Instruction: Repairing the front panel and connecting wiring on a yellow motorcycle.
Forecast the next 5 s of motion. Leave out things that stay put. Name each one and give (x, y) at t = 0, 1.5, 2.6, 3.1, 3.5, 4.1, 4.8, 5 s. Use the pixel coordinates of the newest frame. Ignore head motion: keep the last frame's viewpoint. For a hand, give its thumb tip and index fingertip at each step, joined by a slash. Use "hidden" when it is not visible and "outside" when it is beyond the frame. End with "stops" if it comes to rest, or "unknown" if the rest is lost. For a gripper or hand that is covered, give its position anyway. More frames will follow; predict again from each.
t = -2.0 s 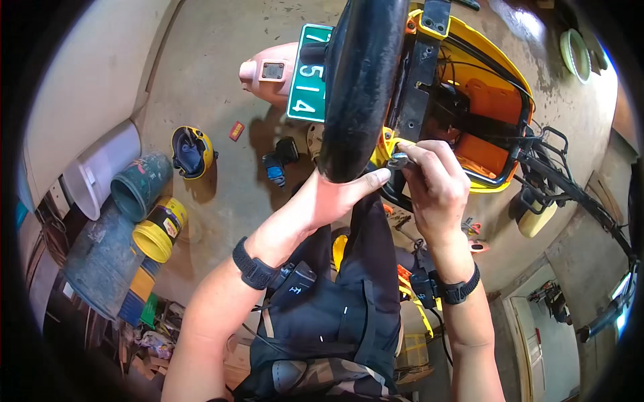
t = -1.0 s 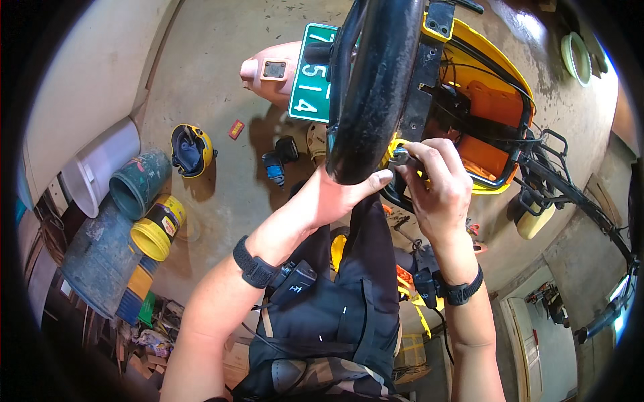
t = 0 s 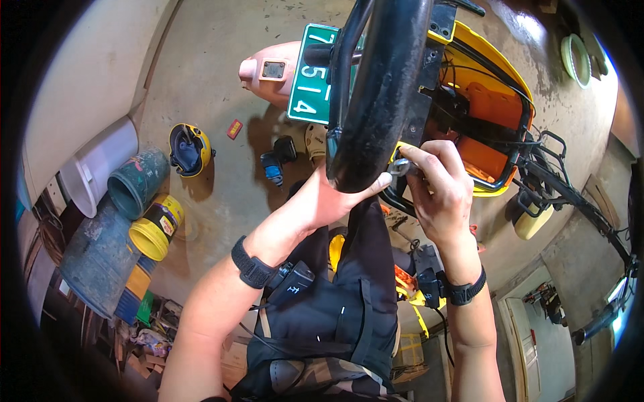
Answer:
silver wrench: (406, 167) (414, 160) (406, 167) (387, 234) (418, 211) (450, 33) (438, 37) (440, 38)
left hand: (388, 178)/(388, 170) (388, 179)/(388, 172) (339, 156)/(364, 197) (361, 176)/(385, 165) (367, 171)/(390, 159) (377, 137)/(343, 95) (387, 146)/(348, 99) (388, 143)/(348, 94)
right hand: (412, 170)/(411, 150) (409, 172)/(410, 152) (412, 172)/(407, 152) (383, 201)/(384, 180) (427, 184)/(419, 150) (450, 41)/(444, 24) (447, 40)/(435, 20) (450, 43)/(436, 21)

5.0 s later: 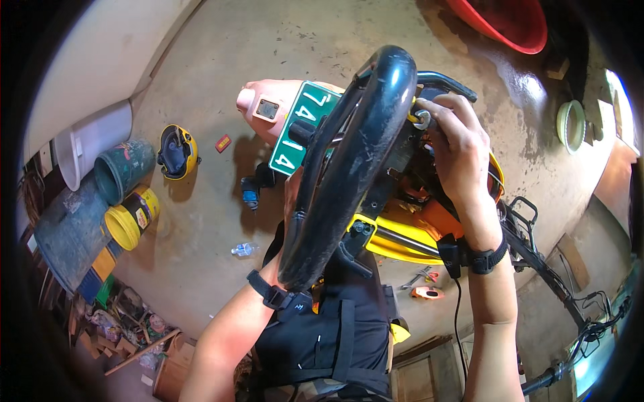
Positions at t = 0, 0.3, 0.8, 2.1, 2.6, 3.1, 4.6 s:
silver wrench: (424, 121) (429, 114) (429, 120) (438, 121) (428, 114) (430, 111) hidden
left hand: (352, 210)/(327, 157) (349, 208)/(323, 158) (349, 206)/(327, 165) (350, 204)/(317, 161) (346, 207)/(322, 159) (318, 243)/(293, 187) (416, 84)/(394, 37)
right hand: (432, 125)/(424, 104) (427, 125)/(426, 106) (424, 120)/(427, 109) (429, 126)/(431, 104) (421, 119)/(429, 109) (421, 120)/(427, 115) (438, 117)/(440, 106)

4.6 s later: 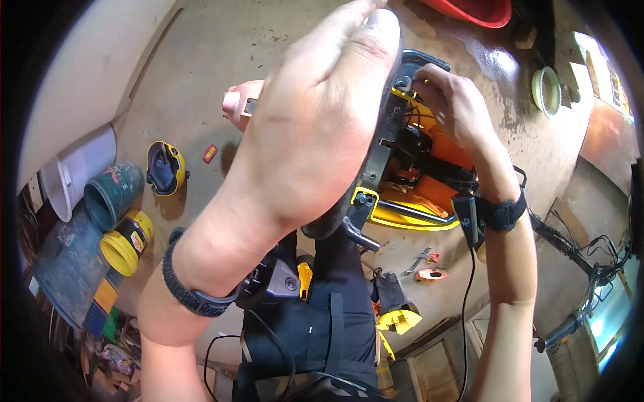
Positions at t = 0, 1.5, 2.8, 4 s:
left hand: (401, 43)/(375, 15) (449, 39)/(409, 20) (439, 48)/(404, 14) (443, 59)/(411, 26)
right hand: (418, 88)/(418, 79) (406, 98)/(406, 109) (398, 90)/(411, 84) (402, 87)/(411, 79)

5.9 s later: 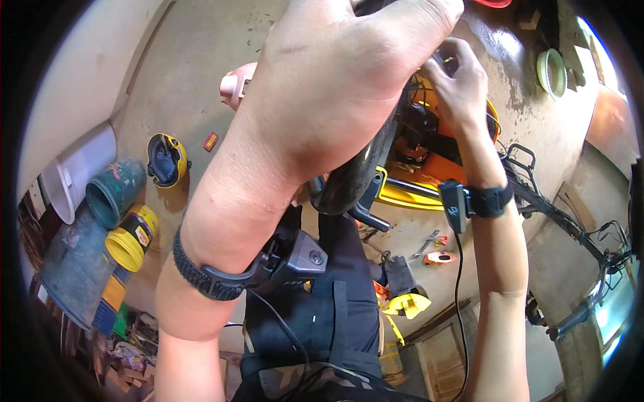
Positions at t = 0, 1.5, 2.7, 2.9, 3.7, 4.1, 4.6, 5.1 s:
left hand: (470, 19)/outside (458, 31)/outside (460, 45)/(420, 2) (463, 47)/(422, 3) (466, 54)/(424, 5) (463, 56)/(423, 5) (469, 52)/outside (465, 63)/(425, 5)
right hand: (420, 54)/(436, 47) (413, 66)/(425, 61) (437, 49)/(441, 41) (423, 57)/(434, 60) (434, 53)/(434, 45) (422, 31)/(414, 16) (413, 66)/(399, 82) (436, 61)/(438, 55)

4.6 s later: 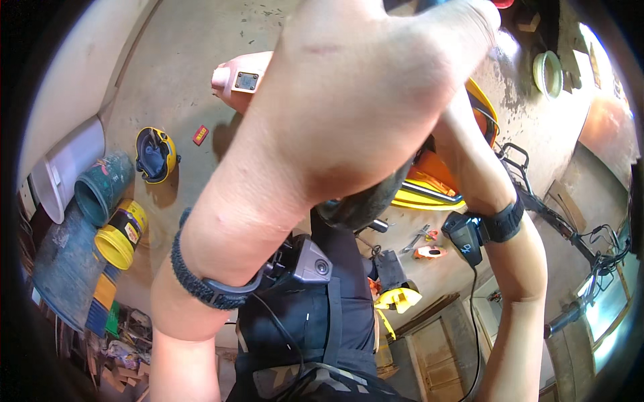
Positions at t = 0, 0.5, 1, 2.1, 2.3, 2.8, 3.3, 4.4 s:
silver wrench: hidden hidden hidden (414, 76) (409, 57) (402, 51) (357, 89) (411, 53)
left hand: (490, 58)/outside (484, 68)/(440, 2) (479, 65)/(432, 0) (401, 25)/outside (378, 25)/outside (364, 28)/outside (365, 31)/outside (358, 29)/outside
right hand: (415, 63)/(399, 78) (438, 59)/(439, 52) (431, 28)/(426, 18) (413, 69)/(412, 78) (405, 54)/(411, 59) (394, 53)/(420, 56) (362, 70)/(350, 70) (417, 59)/(418, 56)

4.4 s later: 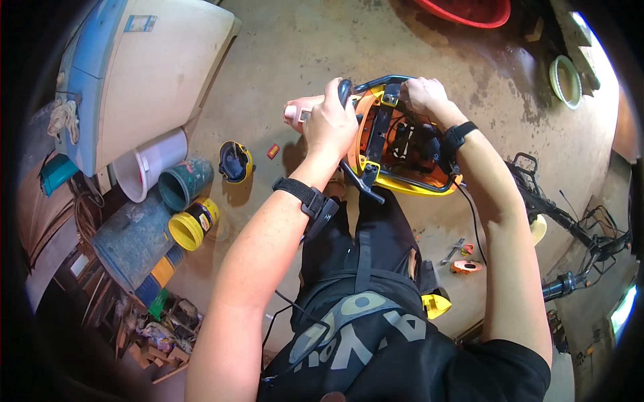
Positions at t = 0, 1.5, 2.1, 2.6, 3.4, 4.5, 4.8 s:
silver wrench: (401, 95) (403, 102) (394, 83) (397, 89) (395, 84) (374, 123) (401, 104)
right hand: (403, 99)/(406, 96) (404, 100)/(410, 101) (398, 87)/(402, 78) (398, 90)/(404, 84) (396, 86)/(400, 80) (381, 109)/(371, 116) (403, 103)/(408, 106)

